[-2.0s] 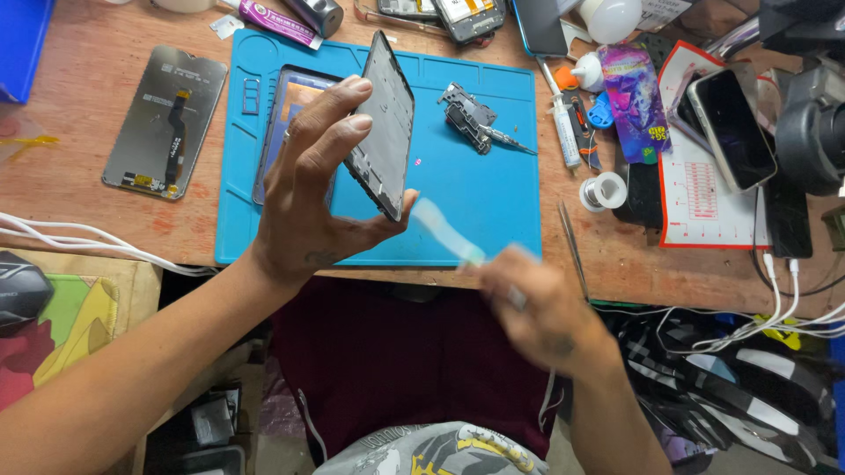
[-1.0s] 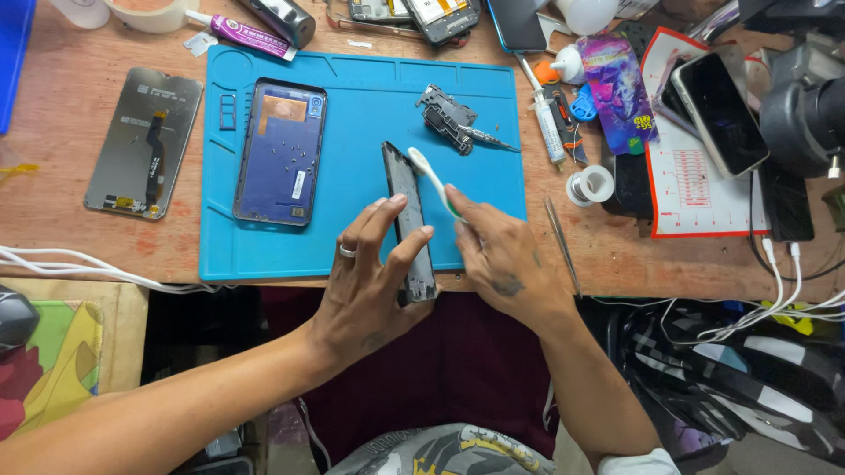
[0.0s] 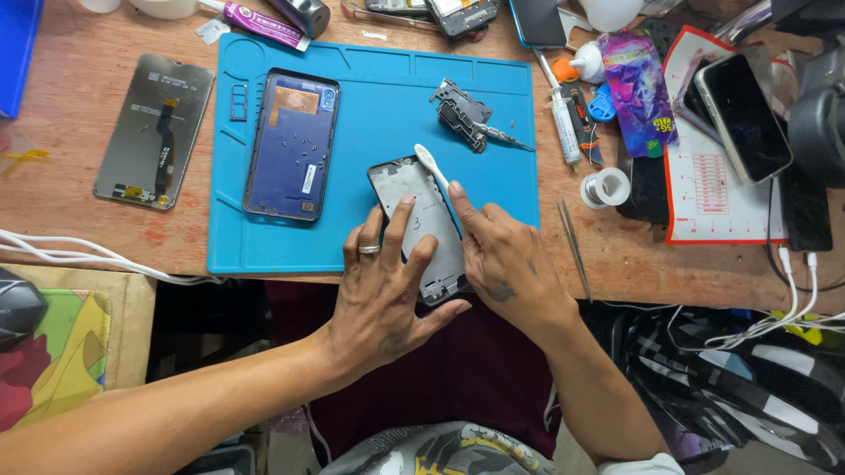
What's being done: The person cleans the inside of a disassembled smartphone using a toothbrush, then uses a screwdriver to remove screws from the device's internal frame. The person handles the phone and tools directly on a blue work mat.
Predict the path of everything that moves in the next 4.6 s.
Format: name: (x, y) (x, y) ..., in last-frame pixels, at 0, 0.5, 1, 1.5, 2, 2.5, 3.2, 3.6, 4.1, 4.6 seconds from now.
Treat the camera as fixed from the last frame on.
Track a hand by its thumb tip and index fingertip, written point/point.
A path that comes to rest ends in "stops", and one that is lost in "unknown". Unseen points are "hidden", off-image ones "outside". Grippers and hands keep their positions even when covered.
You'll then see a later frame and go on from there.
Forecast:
smartphone internal frame with battery: (421, 228) (425, 230) (428, 233) (427, 231) (425, 233) (424, 232) (416, 223) (426, 219) (425, 209) (413, 189)
white and green toothbrush: (454, 198) (491, 274) (479, 200) (492, 269) (475, 176) (496, 230) (484, 251) (542, 280) (503, 279) (524, 232)
left hand: (465, 308)/(434, 239) (471, 309)/(435, 255) (473, 311)/(436, 255) (474, 307)/(437, 247) (469, 310)/(439, 250) (457, 309)/(434, 249) (455, 293)/(429, 244) (463, 296)/(424, 201) (427, 163)/(365, 105) (400, 174)/(377, 130)
right hand: (466, 231)/(456, 185) (506, 312)/(490, 260) (487, 229)/(476, 182) (505, 302)/(487, 251) (481, 203)/(474, 159) (509, 254)/(485, 214) (498, 280)/(474, 233) (549, 299)/(538, 259) (504, 302)/(495, 257) (525, 255)/(523, 212)

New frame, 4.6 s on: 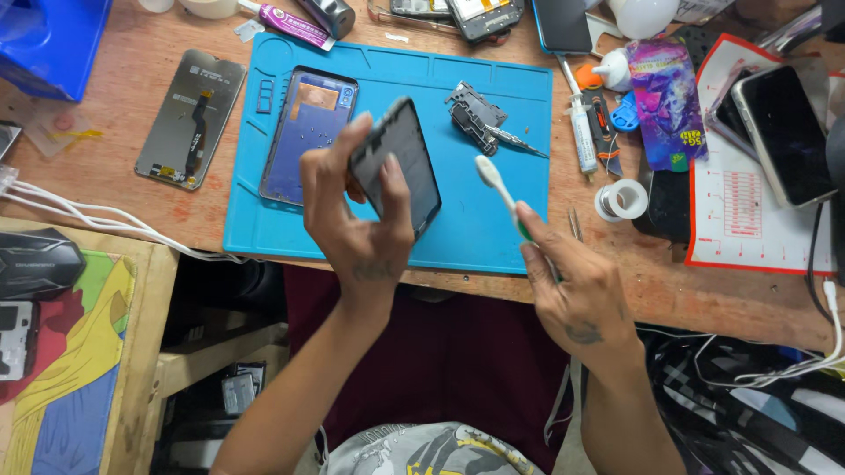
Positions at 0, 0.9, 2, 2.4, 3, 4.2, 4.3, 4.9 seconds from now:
smartphone internal frame with battery: (399, 172) (338, 185) (333, 246) (335, 249) (333, 259) (343, 271) (342, 270) (337, 269)
white and green toothbrush: (524, 226) (485, 255) (447, 275) (430, 234) (468, 268) (472, 292) (456, 293) (478, 276)
left hand: (388, 158)/(364, 114) (346, 184)/(321, 119) (324, 231)/(306, 200) (335, 230)/(306, 206) (340, 245)/(303, 223) (352, 256)/(319, 244) (351, 257)/(323, 244) (349, 264)/(305, 233)
right hand: (524, 250)/(524, 205) (484, 276)/(476, 231) (459, 296)/(439, 256) (439, 260)/(425, 217) (475, 288)/(461, 250) (476, 313)/(461, 271) (468, 315)/(453, 273) (487, 303)/(480, 272)

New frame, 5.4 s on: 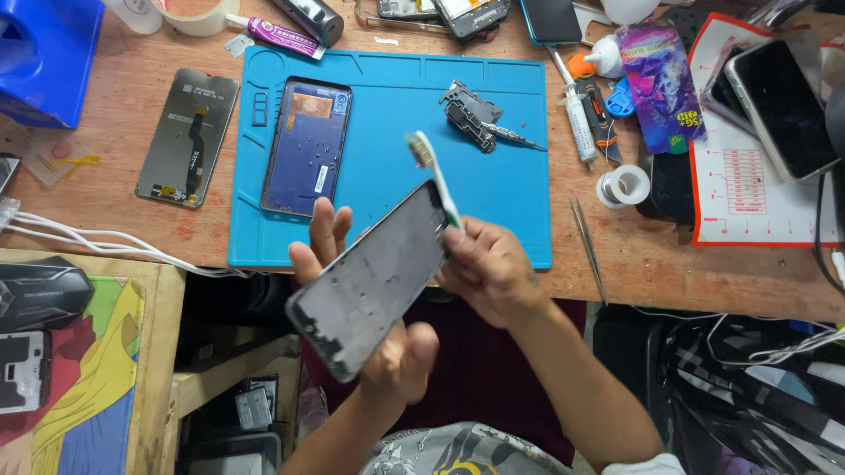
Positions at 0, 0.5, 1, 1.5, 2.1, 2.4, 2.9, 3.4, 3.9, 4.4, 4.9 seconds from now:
smartphone internal frame with battery: (374, 277) (401, 298) (394, 240) (387, 244) (403, 243) (374, 236) (377, 230) (350, 215) (343, 212) (358, 243) (361, 245)
white and green toothbrush: (453, 215) (442, 203) (438, 216) (436, 255) (446, 210) (452, 285) (465, 314) (461, 324) (456, 256) (469, 251) (455, 271)
left hand: (412, 340)/(293, 259) (369, 292)/(425, 241) (382, 232)/(401, 190) (377, 240)/(402, 211) (391, 241)/(413, 198) (354, 237)/(378, 194) (371, 241)/(373, 182) (343, 234)/(355, 170) (348, 230)/(302, 172) (379, 243)/(329, 196) (381, 247)/(328, 193)
right hand: (458, 233)/(446, 247) (442, 221)/(438, 234) (451, 247)/(436, 195) (455, 295)/(436, 240) (458, 247)/(443, 198) (473, 326)/(452, 275) (483, 343)/(456, 297) (483, 345)/(456, 308) (470, 292)/(454, 242) (483, 283)/(462, 238) (476, 305)/(448, 257)

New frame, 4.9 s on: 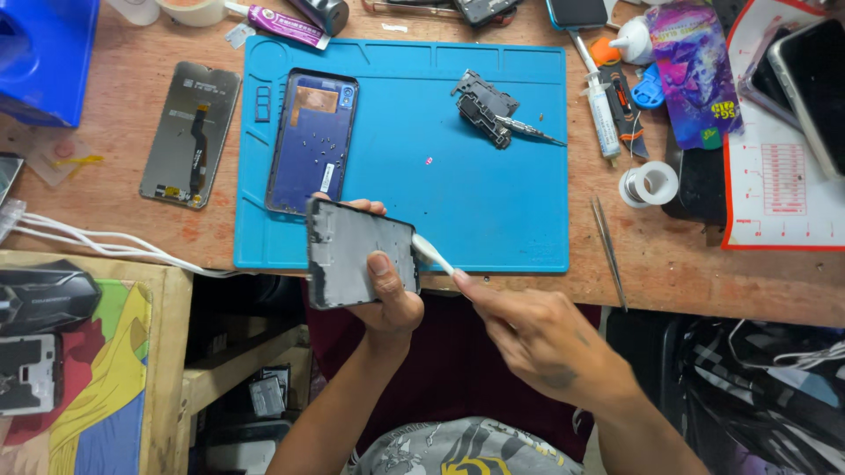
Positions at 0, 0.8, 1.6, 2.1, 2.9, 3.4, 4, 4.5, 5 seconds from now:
smartphone internal frame with battery: (363, 256) (355, 252) (328, 228) (331, 230) (344, 241) (406, 284) (419, 287) (430, 296) (426, 297)
white and green toothbrush: (463, 281) (472, 260) (475, 297) (458, 327) (448, 300) (443, 244) (446, 316) (464, 277) (466, 249)
left hand: (384, 259)/(329, 201) (372, 249)/(319, 203) (304, 227)/(327, 187) (299, 221)/(333, 185) (272, 243)/(344, 190) (344, 268)/(405, 232) (353, 269)/(436, 245) (375, 270)/(448, 253) (367, 268)/(444, 254)
right hand: (486, 316)/(456, 267) (497, 294)/(472, 255) (488, 325)/(468, 283) (472, 351)/(456, 318) (469, 330)/(441, 287) (469, 285)/(446, 244) (470, 330)/(435, 296) (482, 300)/(459, 261) (479, 282)/(460, 244)

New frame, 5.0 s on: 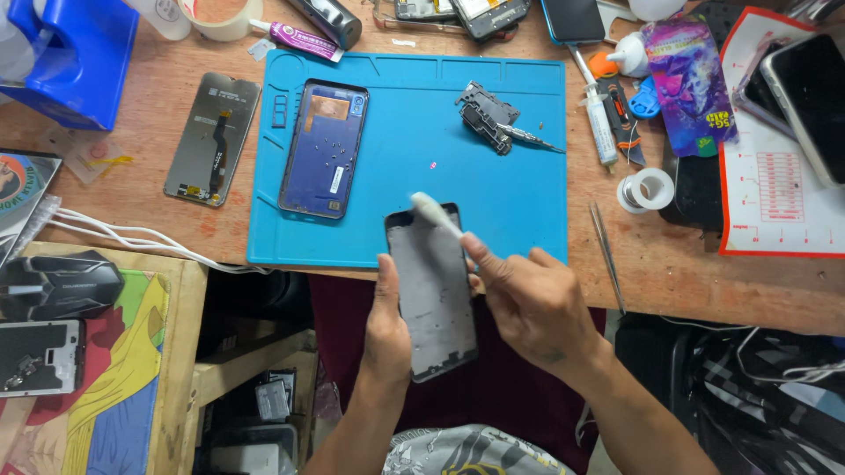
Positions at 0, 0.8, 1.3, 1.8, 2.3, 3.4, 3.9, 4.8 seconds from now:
smartphone internal frame with battery: (432, 292) (429, 284) (387, 265) (366, 231) (347, 230) (305, 233) (320, 232) (333, 244)
white and green toothbrush: (470, 247) (488, 269) (468, 328) (432, 328) (455, 328) (460, 335) (450, 348) (451, 311)
left hand: (376, 262)/(450, 252) (372, 261)/(450, 244) (323, 250)/(401, 222) (302, 225)/(370, 184) (279, 224)/(351, 178) (231, 247)/(284, 179) (251, 248)/(304, 183) (270, 250)/(339, 197)
right hand: (483, 280)/(464, 240) (500, 304)/(493, 262) (497, 361)/(459, 314) (450, 359)/(421, 316) (473, 362)/(443, 315) (479, 357)/(451, 317) (460, 359)/(438, 329) (463, 335)/(447, 295)

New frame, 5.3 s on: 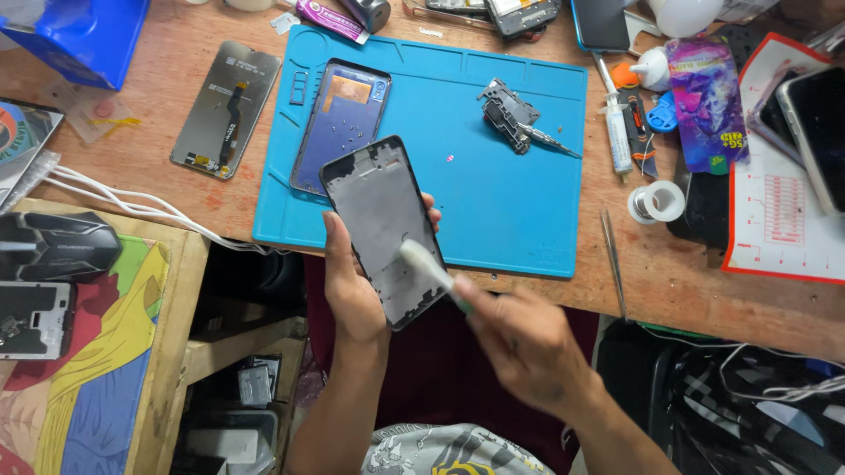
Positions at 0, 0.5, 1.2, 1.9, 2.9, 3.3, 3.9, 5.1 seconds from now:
smartphone internal frame with battery: (385, 232) (409, 230) (475, 185) (462, 187) stops
white and green toothbrush: (462, 297) (603, 159) (569, 85) stops
left hand: (319, 214)/(404, 185) (381, 188)/(433, 185) (463, 223)/(480, 134) (448, 244)/(420, 131) (443, 231)/(425, 167) (446, 230)/(429, 167) (455, 229)/(432, 181) (430, 214)/(390, 135)
right hand: (469, 320)/(456, 282) (609, 174)/(616, 164) (510, 201)/(495, 82) (509, 231)/(511, 111) (496, 243)/(495, 155) (493, 249)/(494, 162) (495, 251)/(496, 164) (498, 231)/(490, 143)

